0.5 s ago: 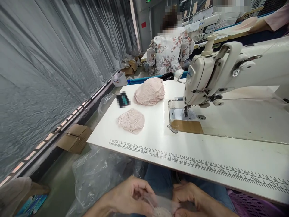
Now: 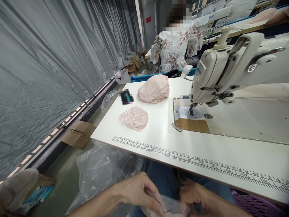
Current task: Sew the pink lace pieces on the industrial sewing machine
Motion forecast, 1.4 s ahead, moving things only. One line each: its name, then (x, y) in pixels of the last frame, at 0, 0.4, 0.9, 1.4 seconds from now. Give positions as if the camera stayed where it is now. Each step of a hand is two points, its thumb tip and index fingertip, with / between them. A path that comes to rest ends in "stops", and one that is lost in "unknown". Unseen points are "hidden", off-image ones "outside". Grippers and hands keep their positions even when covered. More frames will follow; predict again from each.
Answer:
left hand: (166, 216)/(166, 209) (163, 216)/(159, 211) outside/(160, 214) outside

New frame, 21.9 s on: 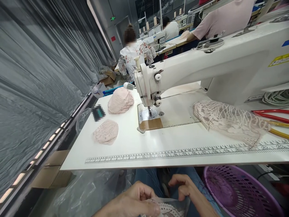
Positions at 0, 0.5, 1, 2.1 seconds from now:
pink lace piece with sheer mesh lining: (168, 209) (170, 210) outside outside
left hand: (160, 210)/(158, 210) (163, 213)/(159, 212) outside outside

